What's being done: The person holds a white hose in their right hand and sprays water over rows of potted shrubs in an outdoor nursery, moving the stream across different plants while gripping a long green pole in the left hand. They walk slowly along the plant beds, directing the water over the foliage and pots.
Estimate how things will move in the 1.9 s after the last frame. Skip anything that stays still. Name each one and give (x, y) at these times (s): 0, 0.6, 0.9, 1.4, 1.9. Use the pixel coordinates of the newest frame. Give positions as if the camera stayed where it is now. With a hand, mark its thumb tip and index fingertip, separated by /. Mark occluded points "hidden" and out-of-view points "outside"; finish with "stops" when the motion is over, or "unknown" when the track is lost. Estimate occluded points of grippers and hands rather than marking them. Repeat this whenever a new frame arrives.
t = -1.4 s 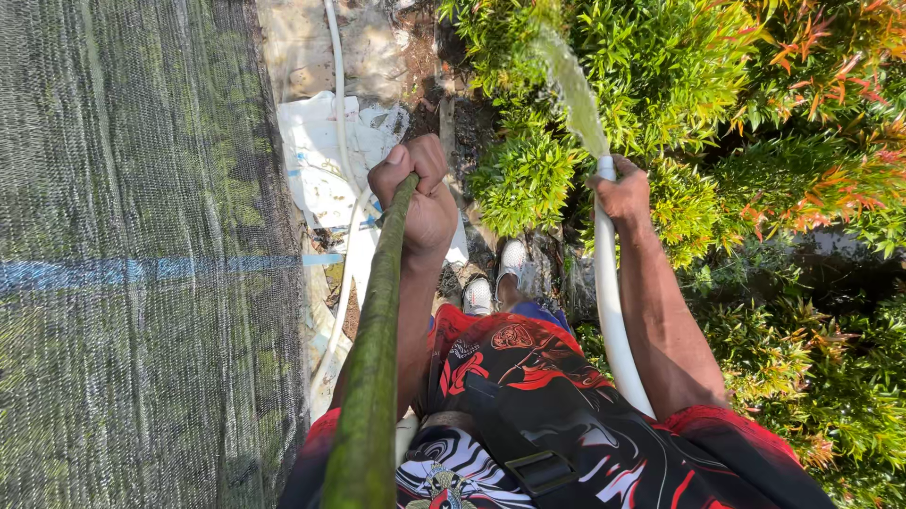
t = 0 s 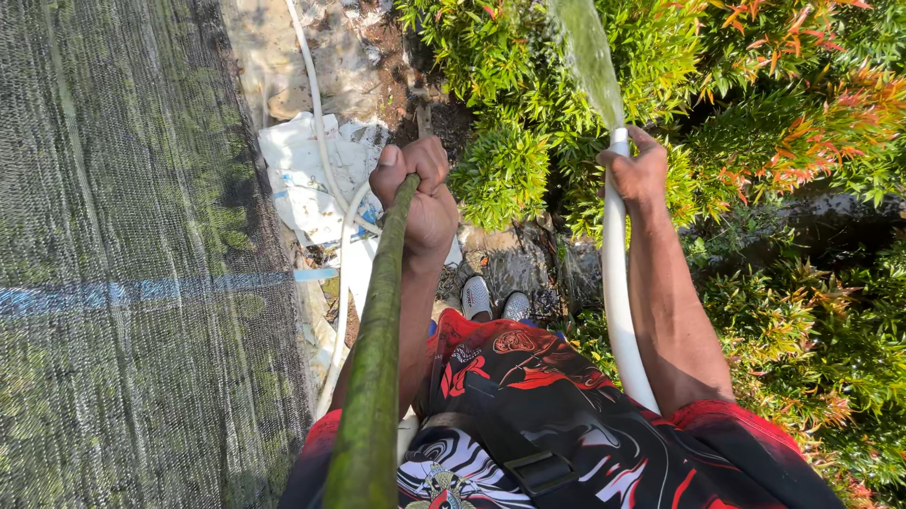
white hose: (616, 286) (615, 296) (614, 299) (614, 306) (610, 320)
long green pole: (377, 339) (382, 344) (376, 348) (369, 353) (362, 355)
left hand: (389, 149)/(416, 191) (407, 156)/(427, 199) (405, 163)/(429, 205) (405, 169)/(426, 211) (406, 177)/(424, 218)
right hand: (603, 158)/(629, 128) (610, 168)/(642, 137) (612, 169)/(643, 137) (611, 174)/(642, 143) (608, 194)/(637, 167)

